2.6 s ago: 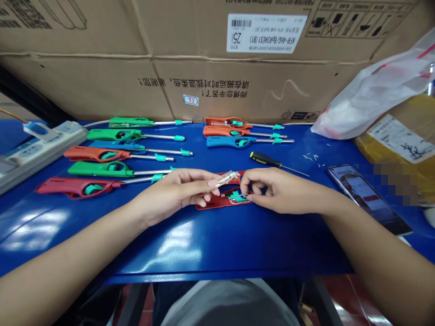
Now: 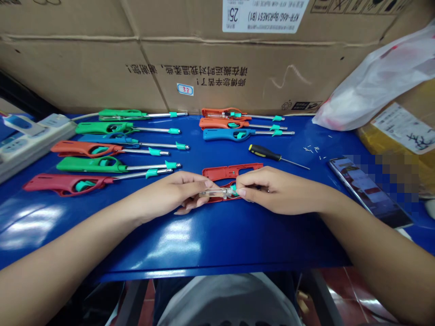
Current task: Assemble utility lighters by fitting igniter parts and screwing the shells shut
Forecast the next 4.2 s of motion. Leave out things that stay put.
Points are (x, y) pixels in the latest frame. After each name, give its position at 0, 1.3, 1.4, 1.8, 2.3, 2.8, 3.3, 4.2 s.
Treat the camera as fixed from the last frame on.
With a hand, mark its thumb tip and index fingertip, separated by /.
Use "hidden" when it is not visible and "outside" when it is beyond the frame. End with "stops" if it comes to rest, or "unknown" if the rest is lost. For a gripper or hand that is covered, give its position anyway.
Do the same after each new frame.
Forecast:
clear plastic fuel cartridge: (215, 192) (218, 192) (217, 190) (216, 186) (216, 188) (218, 185) (221, 183) (219, 180)
left hand: (219, 185)/(220, 201) (222, 185)/(208, 208) (221, 181)/(204, 204) (219, 179)/(205, 200) (219, 180)/(205, 202) (221, 182)/(217, 196) (221, 186)/(225, 181) (220, 184)/(221, 180)
right hand: (237, 192)/(255, 200) (239, 194)/(250, 206) (238, 191)/(244, 202) (236, 186)/(245, 197) (235, 188)/(245, 199) (236, 184)/(242, 193) (235, 178)/(236, 186) (233, 177)/(234, 183)

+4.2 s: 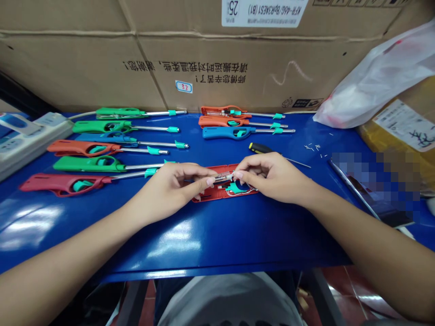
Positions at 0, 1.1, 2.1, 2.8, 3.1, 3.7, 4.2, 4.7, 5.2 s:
clear plastic fuel cartridge: (219, 179) (221, 184) (219, 194) (223, 194) (222, 195) (219, 191) hidden hidden hidden
left hand: (220, 183)/(221, 179) (206, 202)/(215, 182) (215, 203)/(221, 191) (218, 200)/(229, 198) (217, 198)/(230, 194) (217, 193)/(223, 192) (230, 194)/(233, 191) stops
right hand: (233, 175)/(234, 182) (229, 185)/(226, 183) (235, 186)/(229, 183) (238, 189)/(237, 180) (236, 189)/(236, 182) (251, 175)/(246, 177) (248, 189)/(242, 189) (255, 190)/(249, 191) (257, 189)/(255, 193)

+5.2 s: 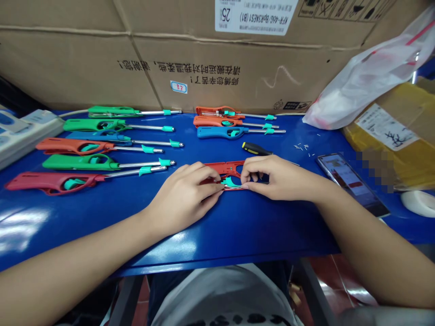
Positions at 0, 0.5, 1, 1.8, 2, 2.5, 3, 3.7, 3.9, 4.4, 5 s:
red lighter body with metal nozzle: (228, 185) (230, 184) (229, 184) (226, 183) (226, 183) (223, 187) (223, 186) (224, 185) (224, 185) (224, 185) (218, 179)
red lighter shell cover: (226, 167) (226, 167) (226, 167) (226, 160) (225, 160) (220, 176) (219, 181) (221, 181) (220, 182) (220, 183) (215, 174)
left hand: (221, 192)/(224, 190) (222, 192)/(223, 191) (221, 193)/(226, 188) (208, 166)/(211, 159) (207, 167)/(217, 151) (207, 189)/(209, 176) (209, 190)/(211, 177) (209, 191)/(212, 181) (208, 191)/(211, 181) (209, 191)/(211, 182) (213, 185)/(215, 175)
right hand: (249, 186)/(247, 189) (250, 183)/(249, 186) (251, 187)/(247, 186) (249, 165)/(247, 166) (247, 158)/(248, 161) (235, 186)/(228, 171) (236, 189)/(229, 177) (235, 190)/(231, 178) (235, 190)/(230, 178) (236, 189)/(232, 179) (235, 180)/(228, 177)

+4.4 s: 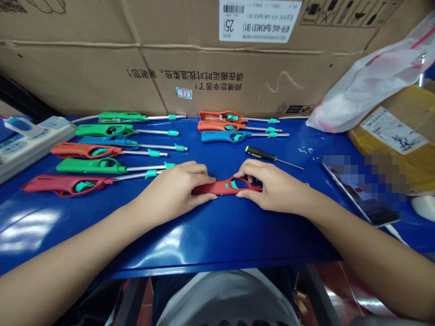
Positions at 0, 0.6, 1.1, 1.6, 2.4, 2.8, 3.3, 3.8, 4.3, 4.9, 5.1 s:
red lighter body with metal nozzle: (227, 188) (222, 182) (224, 180) (226, 168) (222, 171) (224, 178) (217, 157) (190, 141) (217, 161) (218, 170) (218, 169)
red lighter shell cover: (223, 187) (219, 178) (221, 177) (224, 166) (218, 168) (220, 176) (211, 156) (183, 140) (211, 161) (213, 170) (213, 169)
left hand: (213, 195)/(215, 185) (216, 189)/(219, 179) (214, 186)/(221, 178) (206, 175)/(213, 168) (219, 177)/(223, 167) (224, 186)/(228, 174) (186, 143)/(196, 147) (145, 114)/(162, 130) (210, 156)/(204, 160) (215, 166)/(212, 169) (214, 166)/(211, 168)
right hand: (239, 193)/(236, 182) (239, 184)/(232, 180) (233, 180)/(230, 180) (247, 173)/(247, 170) (244, 177)/(229, 165) (241, 181)/(227, 178) (249, 167)/(243, 153) (260, 155)/(256, 151) (252, 165)/(246, 159) (252, 173)/(245, 173) (250, 173)/(243, 172)

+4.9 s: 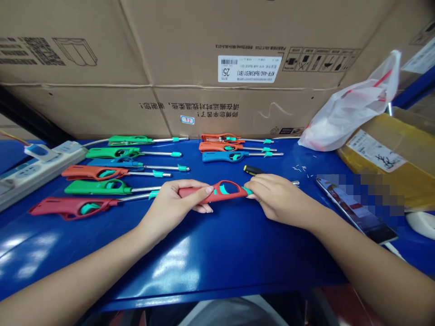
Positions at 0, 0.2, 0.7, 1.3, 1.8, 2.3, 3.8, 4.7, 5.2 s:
red lighter body with metal nozzle: (220, 191) (219, 190) (220, 191) (219, 193) (225, 245) (234, 248) (242, 255) (229, 205) (231, 198)
red lighter shell cover: (215, 191) (215, 190) (215, 191) (215, 192) (223, 244) (232, 247) (240, 255) (225, 205) (226, 198)
left hand: (217, 188)/(214, 190) (216, 188)/(213, 189) (216, 187)/(213, 189) (218, 201)/(219, 194) (232, 255)/(213, 258) (236, 258)/(231, 251) (247, 262)/(230, 272) (207, 215)/(212, 199) (206, 195)/(212, 191)
right hand: (252, 193)/(245, 193) (249, 193)/(243, 192) (255, 190)/(243, 191) (249, 192)/(243, 191) (259, 238)/(256, 249) (264, 244)/(259, 251) (272, 252)/(264, 261) (258, 205)/(255, 203) (258, 203)/(259, 199)

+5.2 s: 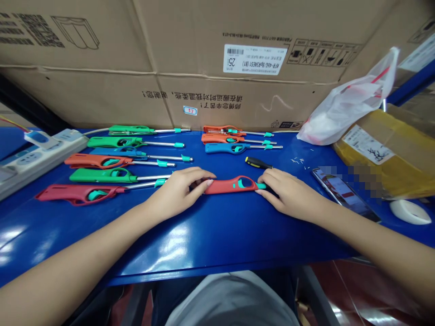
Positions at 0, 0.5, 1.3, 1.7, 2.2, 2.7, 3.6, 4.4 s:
red lighter body with metal nozzle: (233, 186) (232, 185) (234, 186) (241, 189) (241, 188) (242, 189) stops
red lighter shell cover: (229, 186) (229, 185) (231, 187) (237, 189) (237, 189) (239, 189) stops
black and yellow screwdriver: (262, 165) (261, 164) (313, 122) (311, 131) (309, 140) (311, 138) (320, 138) (261, 152)
tiny silver screw: hidden hidden hidden hidden hidden (280, 156) hidden (222, 183)
left hand: (211, 182)/(216, 179) (215, 193)/(217, 179) (222, 200)/(219, 181) (219, 198)/(224, 186) (223, 202)/(224, 188) (224, 201)/(228, 187) (225, 202)/(228, 188) (229, 188)/(230, 175)
right hand: (259, 190)/(260, 188) (261, 166)/(262, 159) (313, 111)/(330, 113) unknown

